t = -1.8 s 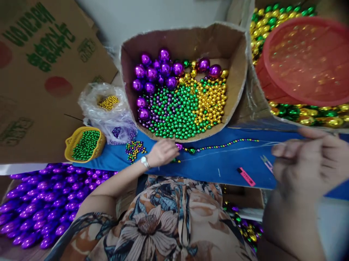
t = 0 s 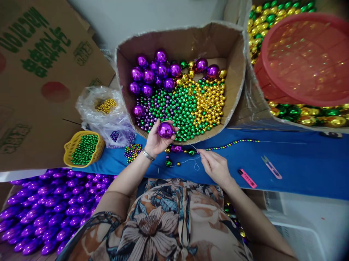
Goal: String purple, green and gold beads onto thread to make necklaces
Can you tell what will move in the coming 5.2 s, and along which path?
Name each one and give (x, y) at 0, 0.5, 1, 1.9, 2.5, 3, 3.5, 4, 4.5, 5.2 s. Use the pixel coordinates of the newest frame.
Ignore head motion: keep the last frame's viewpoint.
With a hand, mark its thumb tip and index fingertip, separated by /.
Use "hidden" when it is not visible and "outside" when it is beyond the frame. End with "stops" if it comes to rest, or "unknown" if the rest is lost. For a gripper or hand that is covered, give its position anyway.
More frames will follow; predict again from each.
long beading needle: (192, 146) (191, 145) (194, 150) (195, 138) (193, 135) (197, 142) (202, 151) (199, 144) (203, 146) (198, 137)
large purple bead: (166, 130) (180, 138) (185, 146) (202, 147) (201, 146) (203, 157) (210, 154) stops
small green bead: hidden hidden hidden hidden (189, 128) (199, 153) hidden hidden hidden hidden
left hand: (160, 118)/(173, 123) (177, 135)/(184, 129) (188, 152)/(192, 135) (193, 121)/(194, 119) (189, 126)/(187, 124) (200, 152)/(199, 150) (204, 146)/(204, 145) (195, 123)/(198, 128) (182, 81)/(184, 83) (186, 119)/(190, 114)
right hand: (202, 157)/(196, 151) (200, 154)/(195, 149) (198, 156)/(192, 153) (210, 158)/(204, 155) (208, 157)/(203, 154) (208, 164)/(206, 163) (207, 159)/(200, 154) (206, 158)/(200, 154) (209, 158)/(202, 154) (209, 155)/(204, 149)

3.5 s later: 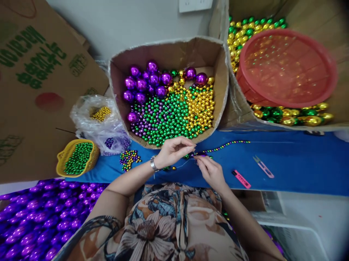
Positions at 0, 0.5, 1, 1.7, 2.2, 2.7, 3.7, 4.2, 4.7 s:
long beading needle: (194, 154) (191, 147) (195, 149) (190, 141) (190, 145) (191, 150) (181, 147) (180, 147) (181, 142)
medium gold bead: hidden hidden hidden (177, 128) (179, 132) (183, 142) (187, 153) (186, 154) (189, 150)
left hand: (193, 149)/(194, 148) (185, 128)/(188, 132) (173, 89)/(175, 90) (176, 124)/(181, 119) (180, 133)/(182, 126) (186, 146)/(186, 138) (153, 122)/(153, 118) (162, 118)/(164, 115) (168, 127)/(171, 126)
right hand: (199, 162)/(193, 157) (198, 161)/(192, 157) (201, 161)/(194, 157) (201, 157)/(196, 152) (200, 158)/(196, 153) (197, 159)/(192, 154) (193, 160)/(189, 158) (192, 161)/(188, 158) (194, 158)/(191, 155)

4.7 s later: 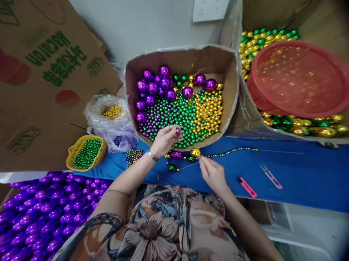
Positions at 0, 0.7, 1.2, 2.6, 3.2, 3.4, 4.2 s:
long beading needle: (188, 144) (192, 142) (202, 143) (201, 135) (201, 141) (201, 143) (201, 146)
medium gold bead: (195, 153) (201, 153) (208, 154) (210, 149) (208, 150) (208, 152) (207, 156)
small purple bead: (178, 132) (195, 146) (204, 148) (205, 142) (203, 145) (204, 147) (203, 150)
medium green bead: hidden hidden hidden (196, 126) (198, 135) (198, 137) (198, 140)
left hand: (177, 128)/(180, 128) (190, 133)/(193, 128) (188, 94)/(190, 92) (197, 128)/(199, 120) (201, 139)/(202, 127) (201, 143)/(201, 128) (202, 146)/(200, 134)
right hand: (201, 161)/(197, 158) (205, 161)/(201, 158) (212, 162)/(208, 159) (215, 157)/(210, 154) (213, 158)/(209, 155) (214, 160)/(210, 155) (212, 163)/(208, 158)

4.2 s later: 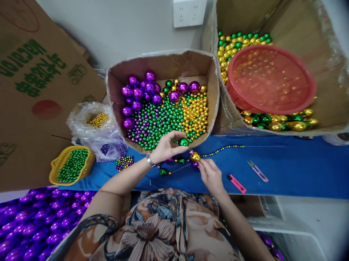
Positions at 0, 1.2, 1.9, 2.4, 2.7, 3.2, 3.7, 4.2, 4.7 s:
long beading needle: (189, 148) (192, 137) (185, 139) (199, 161) (212, 179) (217, 163) (228, 156) (240, 149) (252, 141)
large purple bead: (195, 164) (195, 164) (195, 164) (195, 164) (195, 164) (195, 164) (191, 168) (165, 165) (163, 166)
medium gold bead: (195, 157) (200, 158) (195, 158) (209, 167) (195, 169) (170, 171) stops
small purple bead: (191, 152) (198, 152) (191, 152) (205, 164) hidden hidden hidden hidden hidden
medium green bead: (184, 143) (197, 145) (188, 146) (202, 160) (210, 174) hidden hidden hidden (182, 179)
small gold bead: hidden (192, 126) (183, 134) (199, 155) (203, 162) (208, 171) (213, 179) (192, 172) (192, 179)
left hand: (188, 150)/(186, 137) (191, 126)/(193, 123) (182, 133)/(183, 131) (199, 158)/(198, 153) (208, 169)/(209, 169) (220, 165)/(223, 158) (220, 186)/(219, 185) (195, 176)/(189, 170) (190, 167)/(187, 158)
right hand: (200, 164)/(196, 160) (204, 166)/(202, 165) (200, 166)/(197, 165) (210, 174)/(211, 166) (216, 177)/(214, 168) (220, 173)/(213, 166) unknown

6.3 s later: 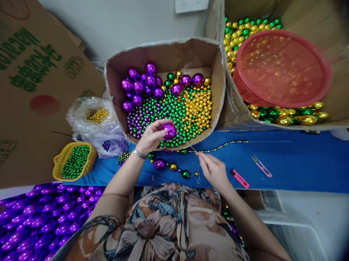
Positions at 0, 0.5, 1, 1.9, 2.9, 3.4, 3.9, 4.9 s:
large purple bead: (169, 132) (173, 136) (167, 129) (176, 134) (199, 152) (196, 154) (196, 153) (196, 162)
left hand: (168, 131)/(172, 121) (174, 139)/(177, 125) (168, 127)/(169, 121) (179, 132)/(175, 127) (182, 145)/(182, 143) (180, 138)/(181, 136) (179, 136)/(181, 134) (193, 146)/(193, 147)
right hand: (201, 159)/(195, 153) (202, 158)/(197, 152) (205, 157)/(201, 151) (196, 163)/(192, 160) (205, 162)/(202, 164) (202, 163)/(199, 164) (202, 163)/(198, 162) (199, 160)/(195, 152)

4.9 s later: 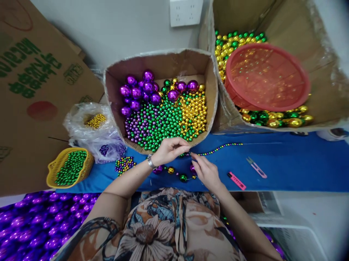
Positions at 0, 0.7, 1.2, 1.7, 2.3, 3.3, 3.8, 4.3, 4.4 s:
long beading needle: (189, 152) (191, 151) (187, 152) (191, 153) (182, 149) (181, 155) (183, 155) (181, 157) (182, 159)
medium gold bead: hidden hidden hidden (180, 86) (173, 136) (170, 139) (176, 143) (173, 148) (178, 154)
left hand: (189, 149)/(189, 150) (175, 88)/(174, 86) (176, 91)/(174, 86) (184, 91)/(180, 84) (172, 130)/(174, 131) (167, 133)/(168, 136) (174, 142)/(172, 138) (171, 148)/(171, 144) (168, 147)/(169, 143)
right hand: (196, 163)/(192, 155) (196, 161)/(191, 157) (194, 163)/(187, 156) (197, 164)/(190, 156) (191, 165)/(186, 160) (189, 168)/(184, 163) (189, 167)/(184, 162) stops

